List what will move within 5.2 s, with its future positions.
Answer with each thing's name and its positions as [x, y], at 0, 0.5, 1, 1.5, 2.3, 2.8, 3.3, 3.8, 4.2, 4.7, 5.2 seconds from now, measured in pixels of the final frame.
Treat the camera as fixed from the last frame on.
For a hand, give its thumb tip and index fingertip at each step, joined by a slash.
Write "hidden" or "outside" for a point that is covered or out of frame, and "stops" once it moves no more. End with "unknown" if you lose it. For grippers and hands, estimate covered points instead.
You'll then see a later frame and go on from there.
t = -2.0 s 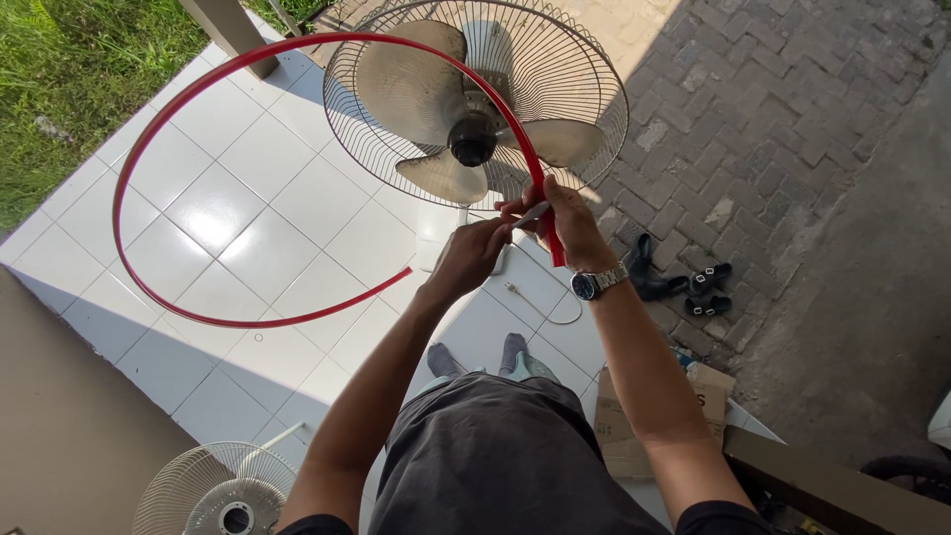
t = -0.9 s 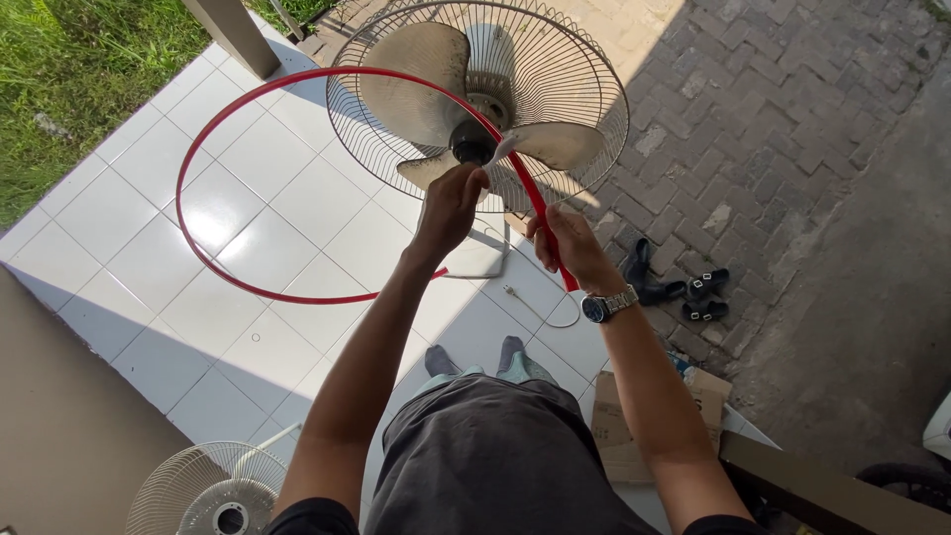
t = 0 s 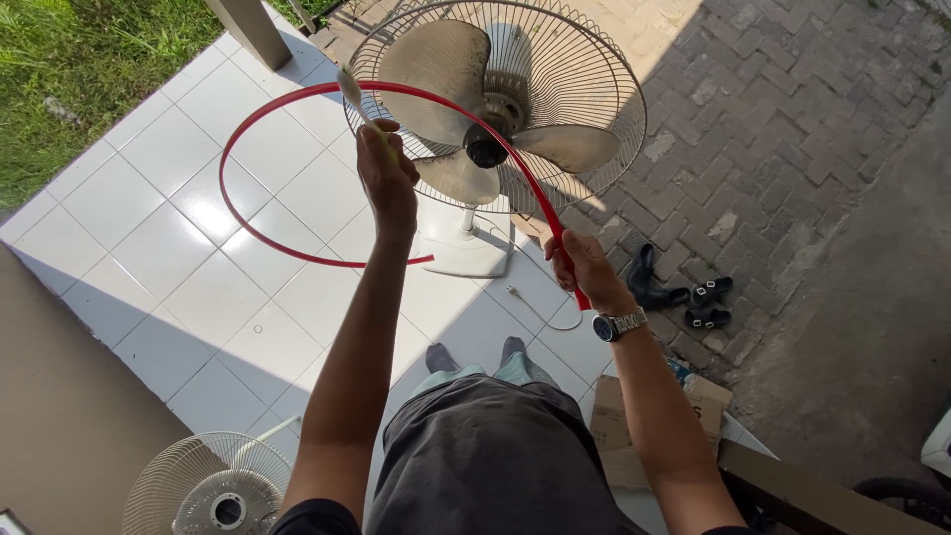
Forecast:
red plastic fan rim band: [379, 86] [402, 172] [404, 204] [402, 158] [426, 175] [396, 183] [400, 211] [432, 213] [461, 209] [474, 205] [477, 204]
green and white toothbrush: [369, 123] [341, 162] [385, 210] [443, 247] [420, 214] [434, 216] [301, 178] [392, 224] [512, 283] [514, 267] [512, 261]
left hand: [369, 127]/[403, 138] [364, 146]/[384, 147] [407, 204]/[426, 206] [429, 245]/[436, 260] [408, 217]/[422, 242] [457, 219]/[469, 228] [314, 167]/[333, 172] [398, 228]/[418, 234] [504, 287]/[504, 307] [502, 275]/[508, 291] [500, 268]/[506, 287]
right hand: [571, 232]/[552, 258] [565, 275]/[552, 281] [513, 265]/[505, 279] [486, 245]/[480, 253] [491, 254]/[487, 258] [488, 261]/[479, 263] [552, 302]/[542, 303] [542, 275]/[528, 278] [550, 266]/[527, 257] [562, 273]/[539, 250] [573, 274]/[550, 252]

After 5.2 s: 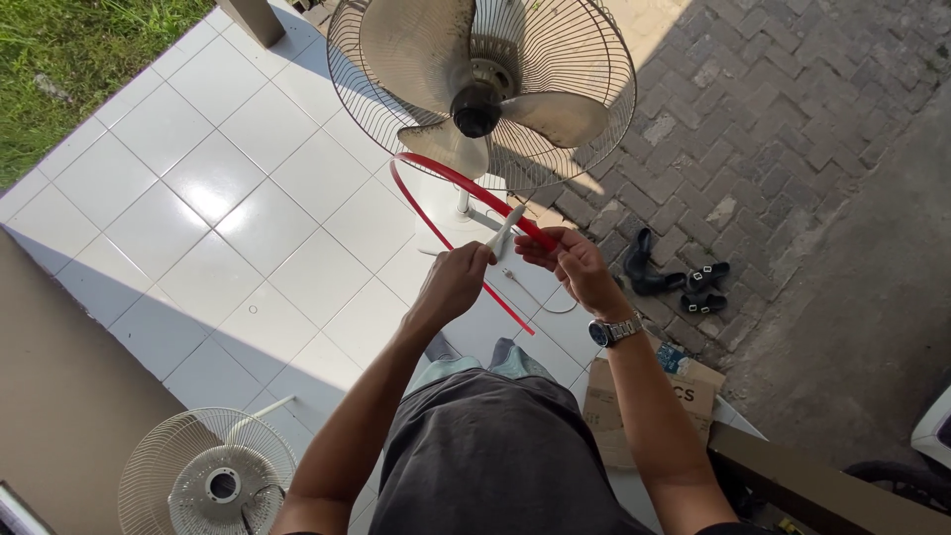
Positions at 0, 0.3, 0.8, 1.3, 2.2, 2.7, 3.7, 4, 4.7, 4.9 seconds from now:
red plastic fan rim band: [461, 181] [459, 176] [461, 177] [474, 188] [483, 189] [496, 197] [500, 201] [490, 201] [473, 205] [464, 200]
green and white toothbrush: [496, 241] [470, 223] [479, 224] [479, 226] [489, 230] [473, 219] [461, 213] [463, 217] [414, 190] [428, 193]
left hand: [483, 247]/[490, 267] [460, 227]/[472, 248] [468, 231]/[478, 251] [468, 232]/[482, 254] [476, 233]/[489, 258] [466, 225]/[478, 250] [453, 213]/[465, 243] [457, 221]/[468, 248] [441, 178]/[443, 192] [457, 186]/[463, 199]
right hand: [558, 255]/[535, 232] [565, 257]/[543, 235] [573, 259]/[553, 239] [595, 268]/[573, 251] [603, 271]/[584, 252] [601, 268]/[584, 251] [600, 269]/[584, 253] [602, 273]/[585, 258] [592, 293]/[566, 278] [567, 280]/[550, 276]

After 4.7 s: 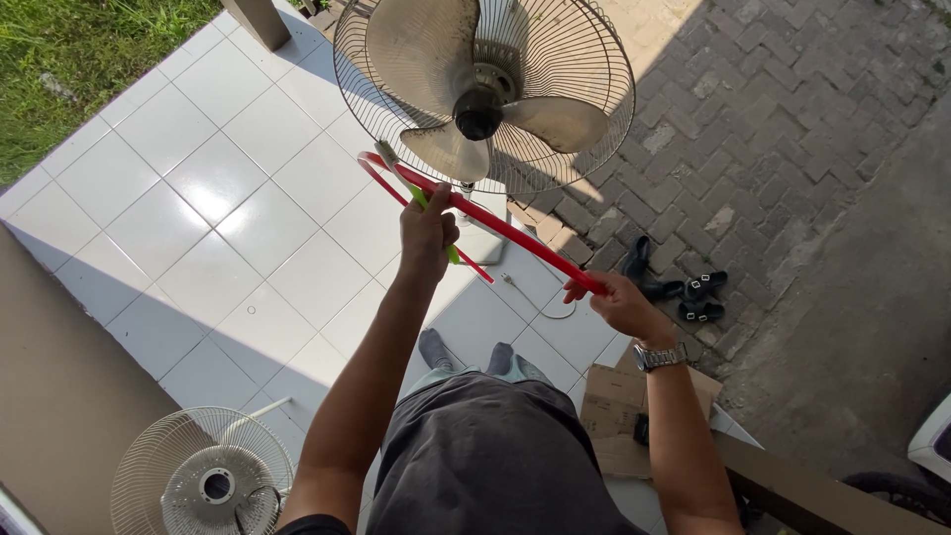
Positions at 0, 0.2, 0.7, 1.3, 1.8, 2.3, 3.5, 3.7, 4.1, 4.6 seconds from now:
red plastic fan rim band: [475, 213] [467, 208] [446, 186] [454, 187] [460, 182] [460, 182] [462, 180] [463, 172] stops
green and white toothbrush: [418, 196] [432, 200] [468, 210] [458, 216] [457, 218] [453, 215] [524, 265] [485, 224] [515, 245] [506, 235]
left hand: [445, 186]/[446, 199] [461, 194]/[466, 207] [459, 214]/[478, 237] [449, 220]/[457, 251] [451, 221]/[458, 253] [447, 220]/[455, 250] [516, 271]/[505, 300] [481, 233]/[481, 257] [508, 250]/[501, 274] [498, 238]/[497, 271]
right hand: [592, 302]/[567, 287] [567, 289]/[551, 284] [519, 254]/[508, 262] [541, 253]/[535, 254] [549, 255]/[541, 256] [554, 255]/[546, 256] [553, 255]/[544, 256] [561, 254]/[552, 260] [566, 254]/[558, 259] [569, 254]/[562, 260]

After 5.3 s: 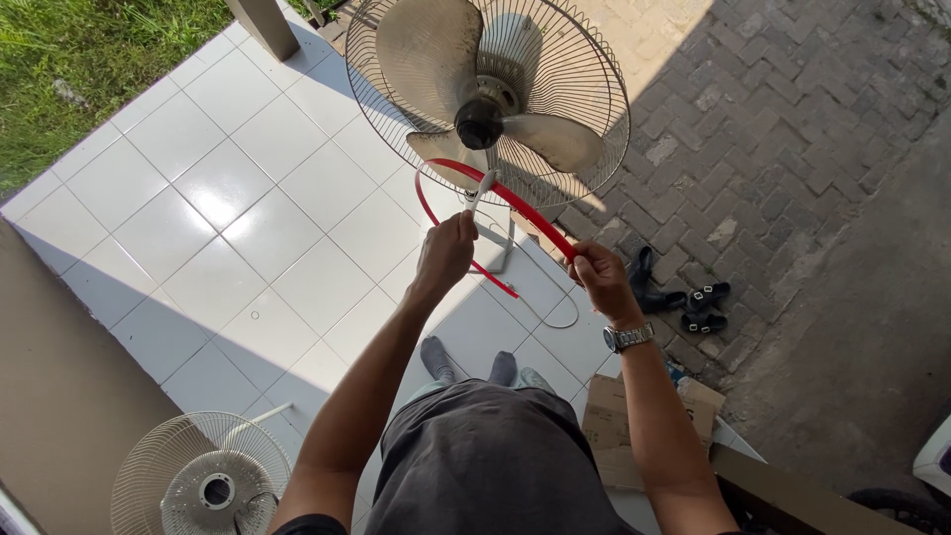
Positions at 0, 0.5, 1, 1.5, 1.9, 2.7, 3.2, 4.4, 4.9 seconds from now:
red plastic fan rim band: [475, 175] [475, 169] [477, 197] [448, 180] [461, 201] [474, 193] [477, 190] [467, 177] [466, 180]
green and white toothbrush: [473, 207] [466, 197] [449, 188] [476, 208] [505, 265] [450, 211] [457, 208] [513, 251] [516, 251]
left hand: [464, 211]/[472, 244] [456, 196]/[465, 227] [467, 185]/[483, 192] [492, 214]/[502, 224] [498, 268]/[488, 297] [445, 216]/[447, 250] [452, 216]/[452, 249] [504, 252]/[495, 283] [510, 255]/[499, 284]
right hand: [575, 260]/[569, 263] [578, 259]/[571, 265] [573, 277]/[567, 284] [534, 256]/[530, 268] [532, 251]/[530, 256] [545, 254]/[540, 254] stops

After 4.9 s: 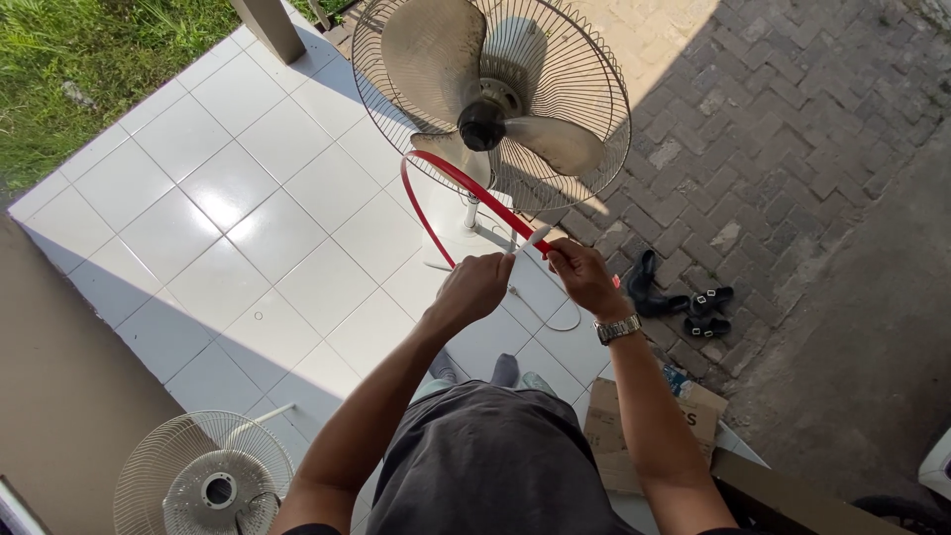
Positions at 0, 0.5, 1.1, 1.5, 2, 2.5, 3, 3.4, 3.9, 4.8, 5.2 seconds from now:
red plastic fan rim band: [467, 181] [473, 173] [470, 167] [473, 165] [465, 178] [469, 198] [463, 187] [466, 203] [442, 180] [466, 208] [458, 194]
green and white toothbrush: [517, 251] [526, 260] [494, 226] [516, 246] [511, 252] [513, 256] [503, 245] [418, 194] [452, 202] [477, 236] [457, 219]
left hand: [510, 255]/[500, 284] [515, 257]/[504, 285] [495, 235]/[493, 257] [512, 251]/[504, 270] [506, 257]/[498, 286] [508, 261]/[495, 290] [498, 250]/[490, 279] [428, 180]/[447, 194] [478, 205]/[485, 208] [469, 242]/[462, 276] [452, 225]/[454, 263]
right hand: [548, 253]/[542, 255] [552, 248]/[546, 251] [558, 247]/[550, 257] [560, 250]/[554, 262] [554, 256]/[550, 260] [547, 259]/[543, 258] [547, 260]/[545, 261] [551, 271]/[545, 274] [525, 260]/[520, 269] [518, 249]/[516, 246] [522, 248]/[519, 246]

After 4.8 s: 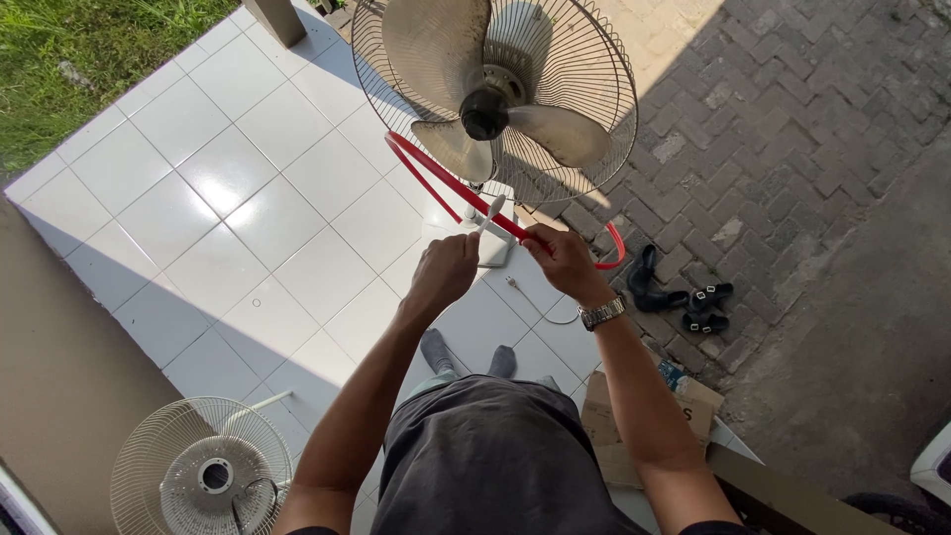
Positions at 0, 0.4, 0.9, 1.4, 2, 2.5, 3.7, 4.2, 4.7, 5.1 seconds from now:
red plastic fan rim band: [473, 199] [464, 184] [462, 171] [462, 171] [455, 161] [456, 156] [459, 158] [462, 160] [463, 148] [464, 147]
green and white toothbrush: [483, 227] [463, 210] [474, 204] [472, 211] [505, 240] [512, 246] [463, 191] [468, 194] [479, 197] [481, 202]
left hand: [474, 233]/[467, 268] [458, 216]/[459, 255] [467, 209]/[463, 246] [465, 215]/[465, 250] [498, 240]/[490, 271] [504, 244]/[494, 275] [456, 199]/[456, 236] [462, 201]/[464, 235] [471, 203]/[472, 236] [477, 209]/[477, 240]
right hand: [523, 242]/[522, 239] [527, 241]/[524, 239] [533, 237]/[528, 236] [530, 235]/[526, 235] [529, 231]/[524, 229] [530, 231]/[525, 232] [530, 229]/[527, 226] [533, 229]/[530, 225] stops

